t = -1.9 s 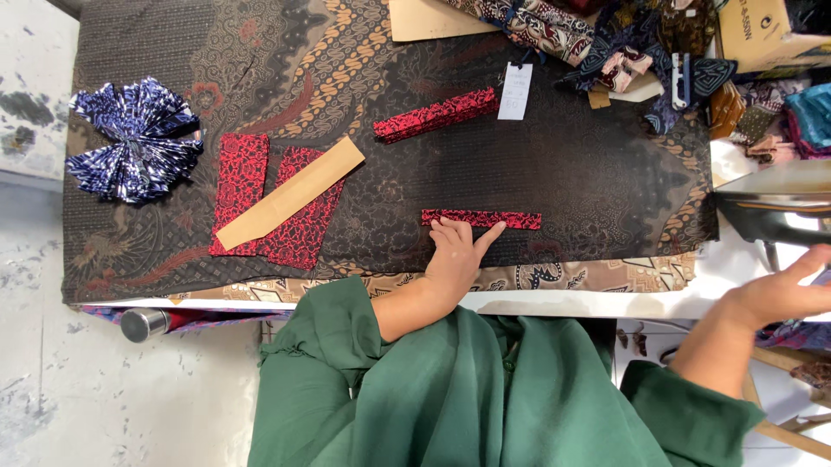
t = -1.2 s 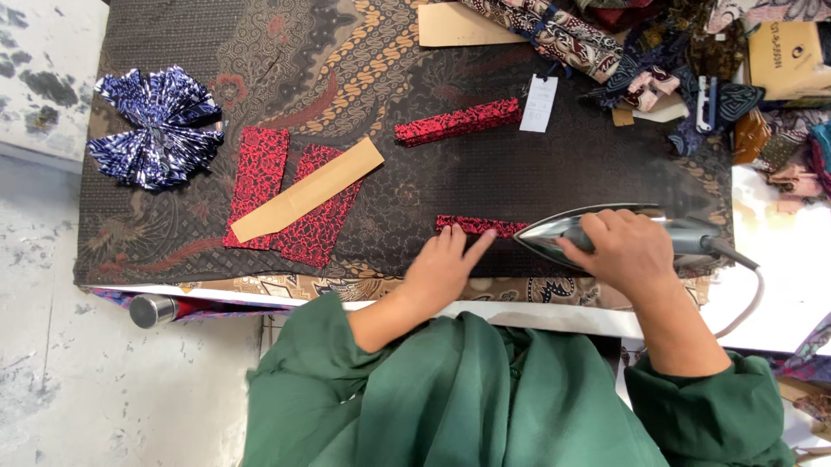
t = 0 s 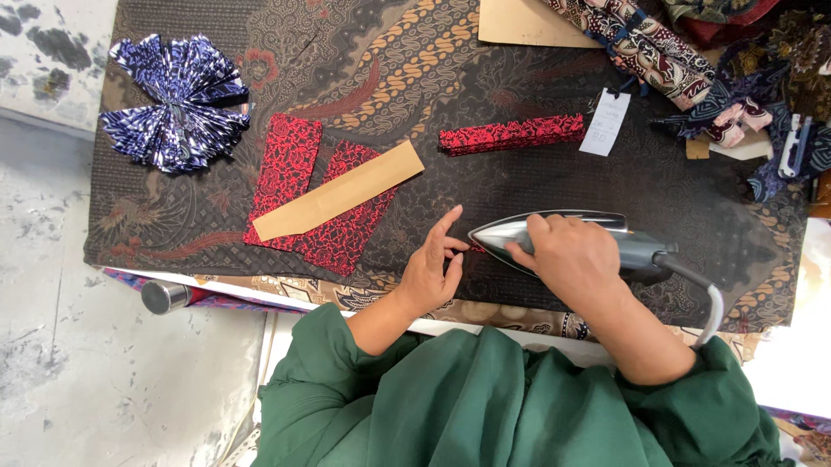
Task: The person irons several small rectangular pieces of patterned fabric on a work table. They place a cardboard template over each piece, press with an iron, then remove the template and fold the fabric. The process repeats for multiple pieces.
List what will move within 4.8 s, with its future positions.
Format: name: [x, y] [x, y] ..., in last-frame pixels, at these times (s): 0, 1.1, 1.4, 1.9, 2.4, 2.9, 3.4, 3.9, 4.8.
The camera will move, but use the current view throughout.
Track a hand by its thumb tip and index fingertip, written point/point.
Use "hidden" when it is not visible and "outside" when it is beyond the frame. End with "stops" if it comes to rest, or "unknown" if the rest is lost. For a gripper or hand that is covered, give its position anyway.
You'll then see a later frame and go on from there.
grey electric iron: [571, 245] outside outside outside stops
long tapered cardboard template: [339, 192] [339, 192] [339, 192] [339, 192] [339, 192] [339, 192] [334, 185] [494, 274] [685, 229]
red patterned fabric strip: [478, 248] [478, 248] [478, 248] [540, 238] [515, 123] [507, 119] stops
left hand: [458, 256]/[437, 222] [478, 257]/[487, 225] [491, 257]/[501, 229] [498, 243]/[492, 232] [455, 126]/[446, 103] [452, 126]/[436, 84] [356, 191]/[343, 180] [479, 281]/[469, 262] [348, 195]/[311, 191]
right hand: [510, 246]/[544, 242] outside outside [580, 274]/[598, 246] [580, 118]/[579, 108] [557, 109]/[574, 90] [609, 207]/[615, 192] [542, 281]/[546, 265] [706, 284]/[763, 277]

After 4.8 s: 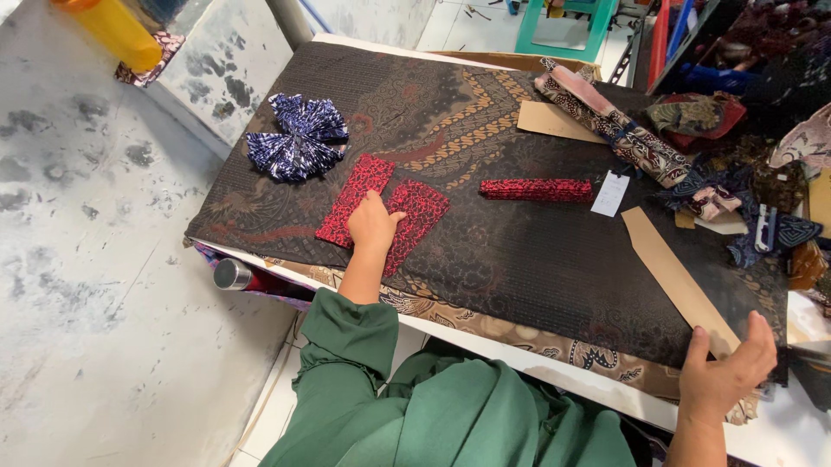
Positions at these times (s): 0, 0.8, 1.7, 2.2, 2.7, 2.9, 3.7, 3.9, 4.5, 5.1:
long tapered cardboard template: [680, 285] [689, 280] [674, 263] [558, 265] [556, 267] [553, 269] stops
red patterned fabric piece: [409, 223] [547, 318] [564, 279] stops
left hand: [402, 215]/[375, 206] [540, 308]/[560, 289] [530, 291]/[540, 252] [520, 303]/[526, 267] [513, 303]/[519, 271] [506, 286]/[511, 265] [565, 265]/[566, 258] [553, 275]/[562, 266] [548, 284]/[561, 265] [544, 284]/[561, 267]
right hand: [701, 335]/[748, 326] [581, 319]/[586, 307] [712, 307]/[713, 299] [606, 303]/[612, 288] [590, 314]/[613, 291] [587, 315]/[609, 292] [582, 313]/[607, 291] [595, 303]/[616, 272] [602, 304]/[607, 278] [593, 302]/[595, 268]

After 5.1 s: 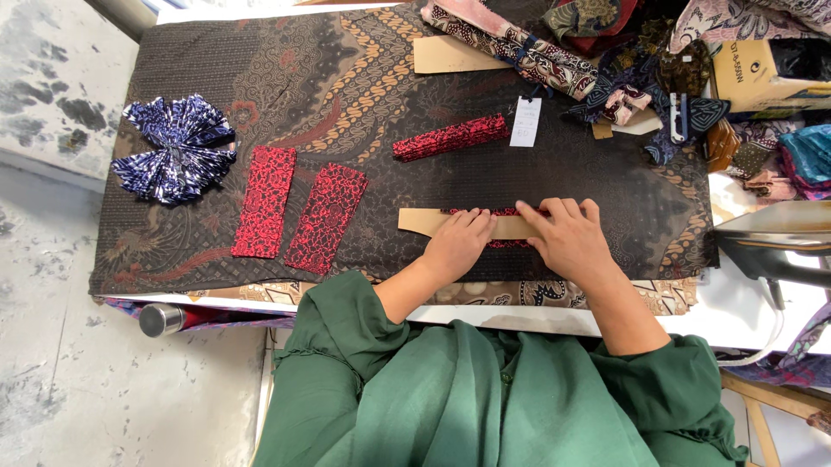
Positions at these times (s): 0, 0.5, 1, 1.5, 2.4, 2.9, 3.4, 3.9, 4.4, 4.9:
grey electric iron: [775, 246] [775, 246] [775, 246] [775, 246] [695, 183] [544, 203] [507, 195] [512, 196] [512, 196] [502, 196]
red patterned fabric piece: [500, 228] [498, 229] [489, 229] [501, 230] [501, 227] [495, 232] [495, 235] [499, 238] [508, 239] [482, 232]
left hand: [481, 238]/[492, 215] [463, 230]/[473, 201] [444, 232]/[454, 213] [474, 233]/[500, 206] [470, 231]/[499, 209] [447, 246]/[447, 233] [465, 264]/[471, 243] [468, 250]/[473, 234] [523, 291]/[533, 250] [513, 285]/[523, 246]
right hand: [531, 242]/[524, 208] [536, 238]/[524, 212] [535, 240]/[530, 214] [536, 240]/[541, 218] [684, 166]/[721, 164] [488, 200]/[513, 190] [455, 199]/[474, 185] [536, 252]/[540, 233] [555, 240]/[564, 237] [464, 209]/[484, 180]

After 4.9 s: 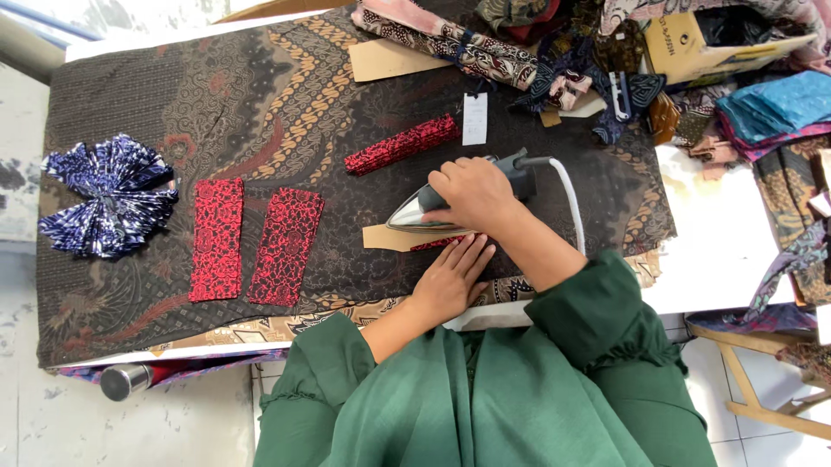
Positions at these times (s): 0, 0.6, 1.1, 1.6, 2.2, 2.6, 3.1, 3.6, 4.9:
grey electric iron: [462, 198] [609, 220] [564, 242] [533, 242] [487, 243] [547, 245] [774, 182] [742, 211] [742, 211]
long tapered cardboard template: [439, 233] [439, 233] [439, 233] [439, 233] [439, 233] [439, 233] [439, 233] [445, 220] [283, 247]
red patterned fabric piece: [448, 237] [464, 225] stops
left hand: [486, 285]/[490, 246] [486, 285]/[491, 245] [438, 253]/[422, 237] [425, 246]/[414, 243] [410, 240]/[407, 227] [418, 263]/[417, 243] [411, 257]/[407, 236] [391, 239]/[379, 215] [426, 257]/[423, 224]
right hand: [426, 219]/[441, 187] [568, 225]/[608, 212] [522, 252]/[553, 234] [485, 253]/[510, 235] [435, 255]/[455, 232] [491, 248]/[521, 230] outside/[830, 183] [554, 224]/[572, 183] [518, 238]/[516, 214]

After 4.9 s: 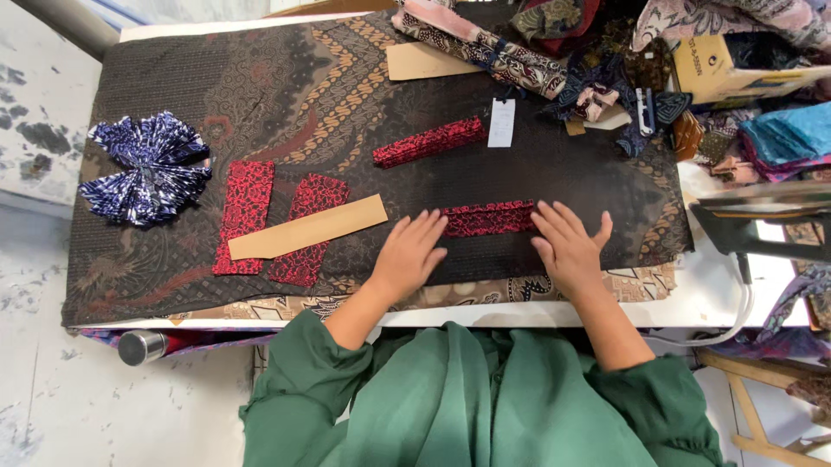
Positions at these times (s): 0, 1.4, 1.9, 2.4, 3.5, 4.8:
grey electric iron: [766, 223] [766, 223] [766, 223] [766, 223] [549, 212] [521, 203]
red patterned fabric piece: [488, 219] [491, 228] [480, 228] [480, 233] [464, 230] [494, 219]
left hand: [444, 249]/[444, 217] [454, 247]/[464, 226] [465, 256]/[480, 225] [475, 257]/[501, 231] [426, 250]/[437, 232] [420, 253]/[419, 227]
right hand: [535, 238]/[535, 215] [531, 232]/[524, 231] [531, 234]/[522, 228] [793, 248]/outside [505, 228]/[537, 216] [463, 221]/[487, 208]

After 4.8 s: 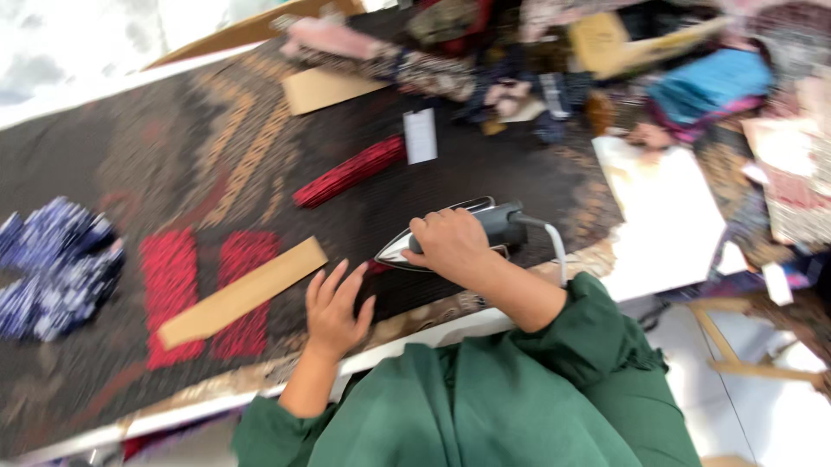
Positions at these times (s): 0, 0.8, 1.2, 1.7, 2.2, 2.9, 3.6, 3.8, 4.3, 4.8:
grey electric iron: [452, 236] [703, 173] [738, 247] [715, 265] [729, 304] [783, 230] [742, 368] [732, 361] [782, 244] [717, 162]
left hand: [369, 295]/[361, 271] [389, 294]/[385, 262] [389, 290]/[386, 262] [389, 288]/[389, 262] [388, 287]/[388, 263] [382, 281]/[382, 258] [379, 279]/[380, 256] [376, 278]/[375, 256] [376, 277]/[376, 253] [375, 279]/[369, 247]
right hand: [405, 254]/[425, 236] [774, 163]/[756, 164] [733, 198]/[767, 216] [677, 216]/[717, 229] [698, 252]/[737, 269] outside [722, 317]/[753, 340] [709, 313]/[740, 333] outside [772, 184]/[765, 173]

